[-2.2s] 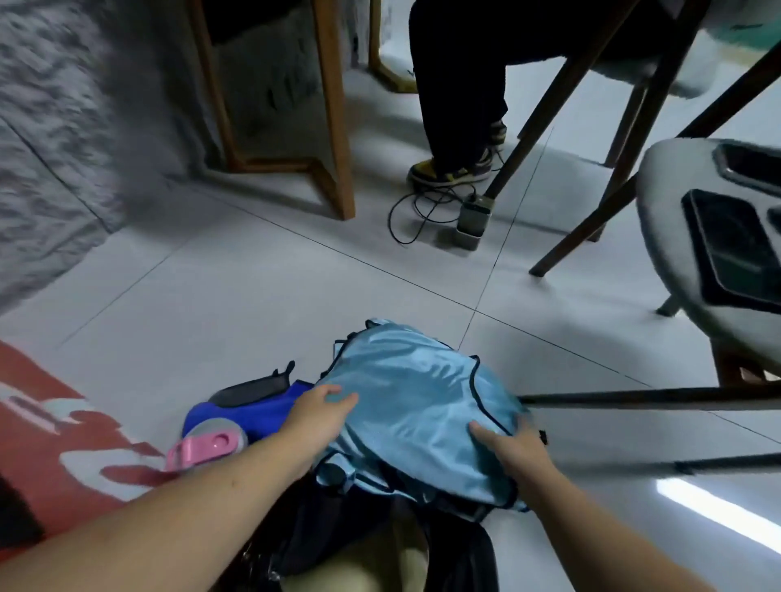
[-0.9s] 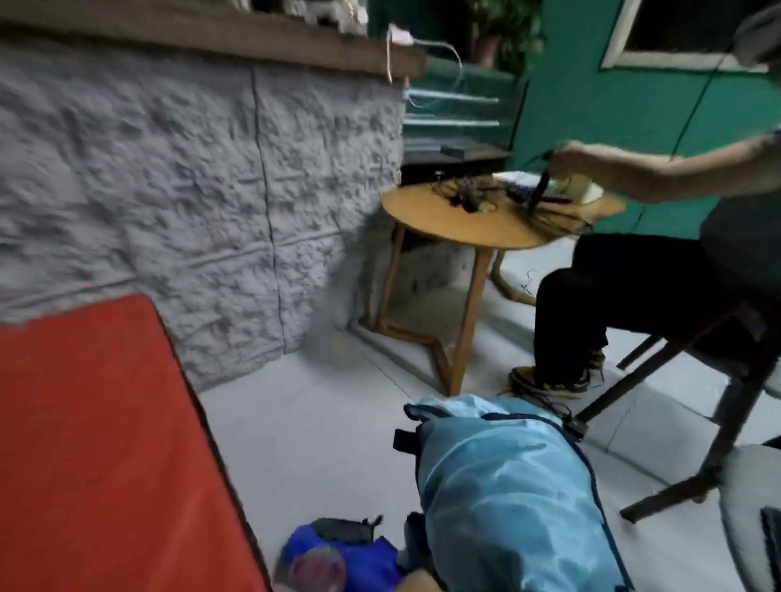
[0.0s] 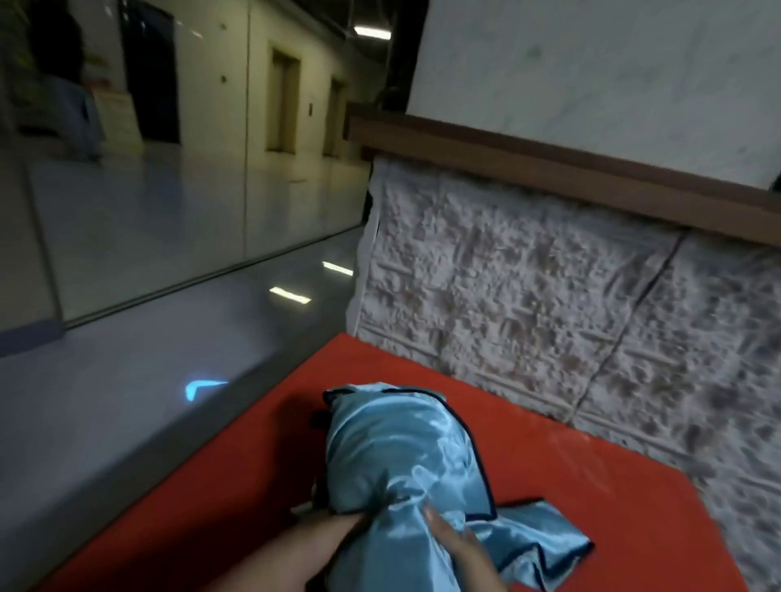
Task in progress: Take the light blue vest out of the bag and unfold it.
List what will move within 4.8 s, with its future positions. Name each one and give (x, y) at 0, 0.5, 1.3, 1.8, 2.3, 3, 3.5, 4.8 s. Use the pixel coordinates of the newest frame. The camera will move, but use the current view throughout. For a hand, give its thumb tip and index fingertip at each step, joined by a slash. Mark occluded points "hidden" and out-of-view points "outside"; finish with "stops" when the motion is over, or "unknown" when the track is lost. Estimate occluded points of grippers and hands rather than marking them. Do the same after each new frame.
bundle of light blue vests: hidden (388, 416) (367, 394) stops
light blue vest with black trim: hidden hidden (574, 411) outside outside outside outside outside

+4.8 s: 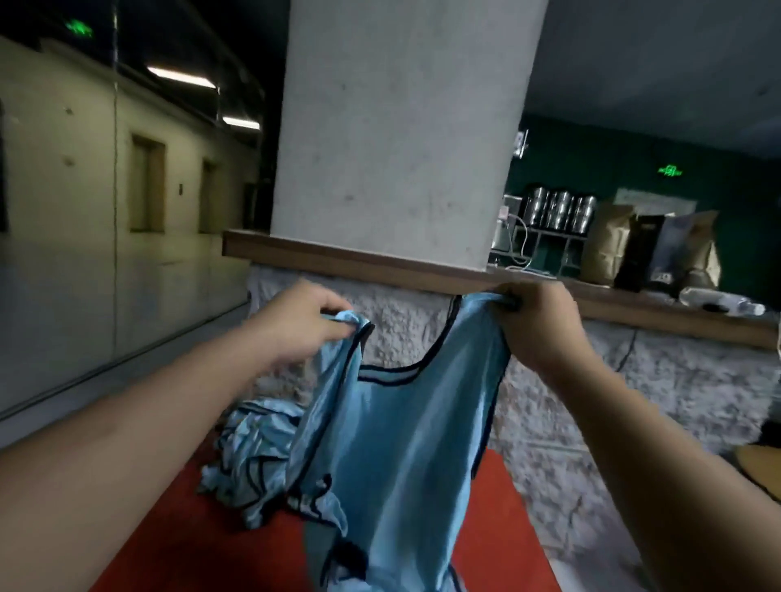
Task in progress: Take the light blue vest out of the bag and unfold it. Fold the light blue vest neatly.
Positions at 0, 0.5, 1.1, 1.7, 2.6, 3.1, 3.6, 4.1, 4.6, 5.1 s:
light blue vest with black trim: (403, 458) (430, 479) (437, 497) (438, 535) (415, 548) (414, 567) outside outside outside outside
left hand: (355, 329)/(362, 331) (260, 303)/(301, 337) (315, 317)/(327, 264) (365, 334)/(350, 343) (392, 523)/(392, 497) outside/(353, 579) outside outside outside outside
right hand: (502, 307)/(485, 296) (582, 271)/(568, 273) (629, 269)/(619, 269) (549, 334)/(550, 339) (446, 515)/(449, 493) outside outside outside outside outside

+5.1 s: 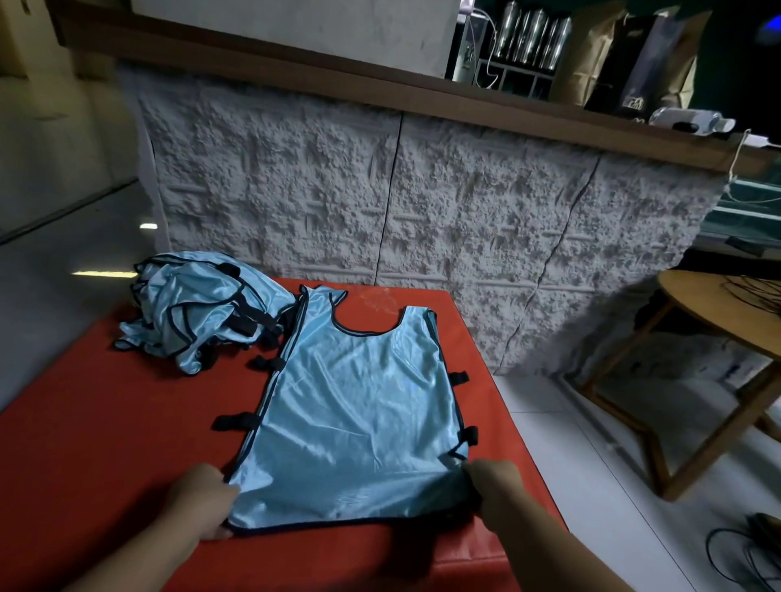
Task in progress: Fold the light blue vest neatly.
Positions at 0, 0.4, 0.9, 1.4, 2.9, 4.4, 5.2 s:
left hand: (231, 499)/(230, 501) (240, 498)/(236, 498) (263, 456)/(264, 465) (240, 436)/(248, 434) (242, 469)/(236, 484) (221, 504)/(224, 499) (222, 467)/(231, 456)
right hand: (446, 471)/(460, 480) (448, 467)/(446, 466) (448, 479)/(460, 486) (453, 432)/(451, 430) (449, 476)/(454, 482) (460, 515)/(460, 501) (475, 476)/(487, 461)

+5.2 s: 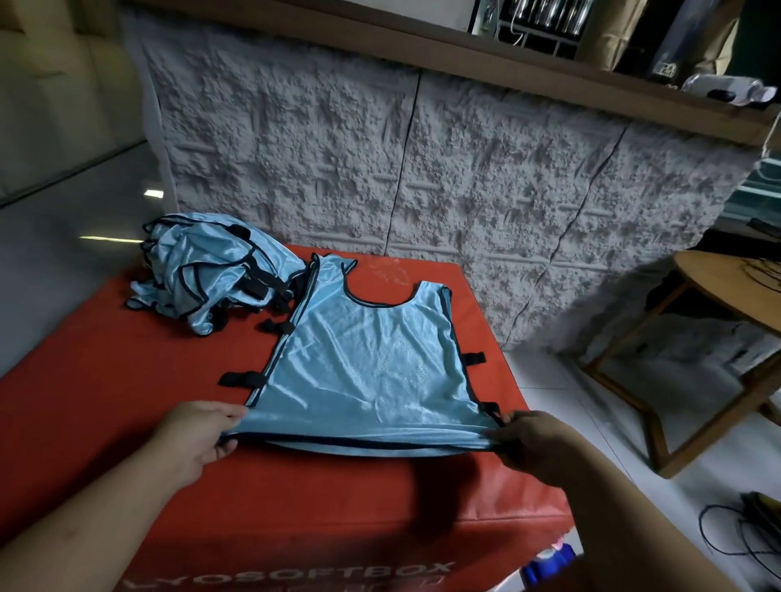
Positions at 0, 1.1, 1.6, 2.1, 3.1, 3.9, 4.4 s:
light blue vest with black trim: (366, 372) (370, 352) (380, 360) (400, 391) (392, 390) (389, 384) (389, 384)
left hand: (238, 423)/(247, 414) (246, 415)/(252, 410) (252, 403)/(265, 400) (245, 407)/(226, 418) (321, 304)/(314, 311) (350, 395)/(342, 370) (344, 391)/(334, 375)
right hand: (486, 442)/(499, 429) (510, 420)/(496, 419) (518, 417)/(499, 413) (552, 423)/(572, 440) (480, 337)/(484, 351) (454, 401)/(473, 380) (420, 387)/(429, 354)

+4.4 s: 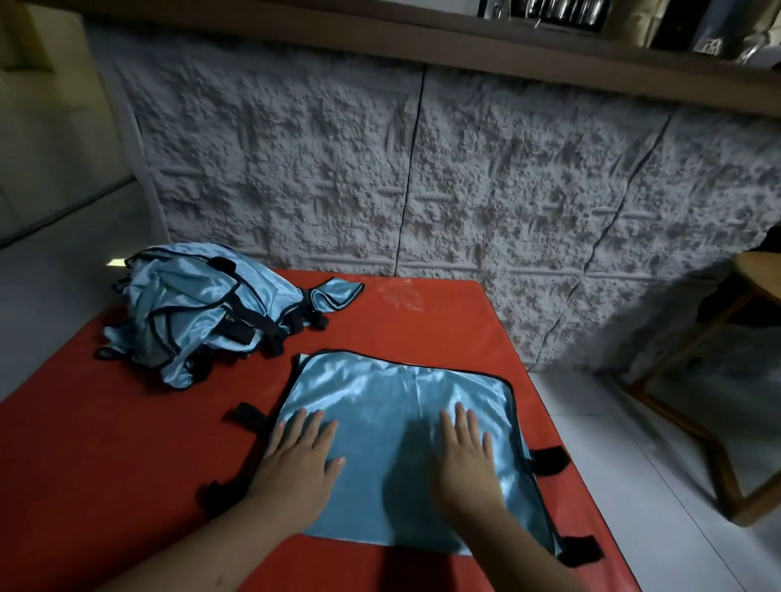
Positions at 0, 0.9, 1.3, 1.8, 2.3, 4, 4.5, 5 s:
light blue vest with black trim: (397, 446) (397, 446) (397, 446) (353, 437) (361, 453) (459, 458) (464, 460) (468, 460)
left hand: (342, 460)/(332, 433) (335, 465)/(325, 429) (275, 485)/(247, 479) (281, 498)/(251, 483) (270, 472)/(257, 474) (649, 547)/(632, 493) (468, 541)/(453, 504) (441, 513)/(434, 469)
right hand: (436, 450)/(447, 404) (401, 460)/(422, 414) (380, 505)/(379, 493) (336, 361)/(287, 340) (309, 359)/(289, 353) (533, 380)/(513, 366) (503, 461)/(498, 430) (517, 443)/(517, 395)

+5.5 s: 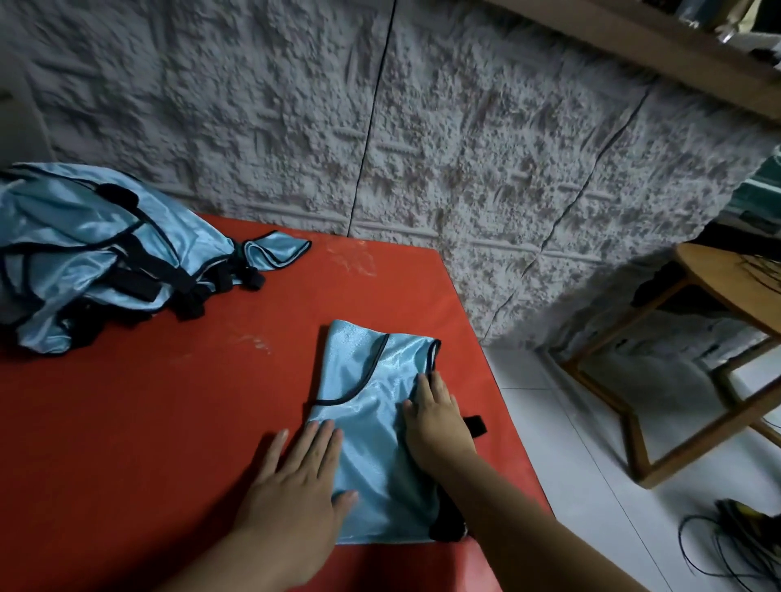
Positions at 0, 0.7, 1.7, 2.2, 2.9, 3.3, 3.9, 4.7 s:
light blue vest with black trim: (378, 430) (312, 428) (304, 442) (302, 467) (305, 472) (321, 447) (327, 423) (326, 420)
left hand: (347, 495)/(326, 446) (242, 476)/(223, 443) (210, 535)/(213, 543) (201, 552)/(221, 550) (226, 559)/(219, 546) (262, 428)/(254, 424) (267, 374)/(251, 349) (259, 420)/(263, 422)
right hand: (409, 397)/(422, 373) (383, 449)/(422, 463) (372, 482)/(396, 452) (374, 541)/(361, 525) (377, 555)/(369, 529) (387, 443)/(378, 420) (403, 362)/(424, 336) (326, 428)/(336, 381)

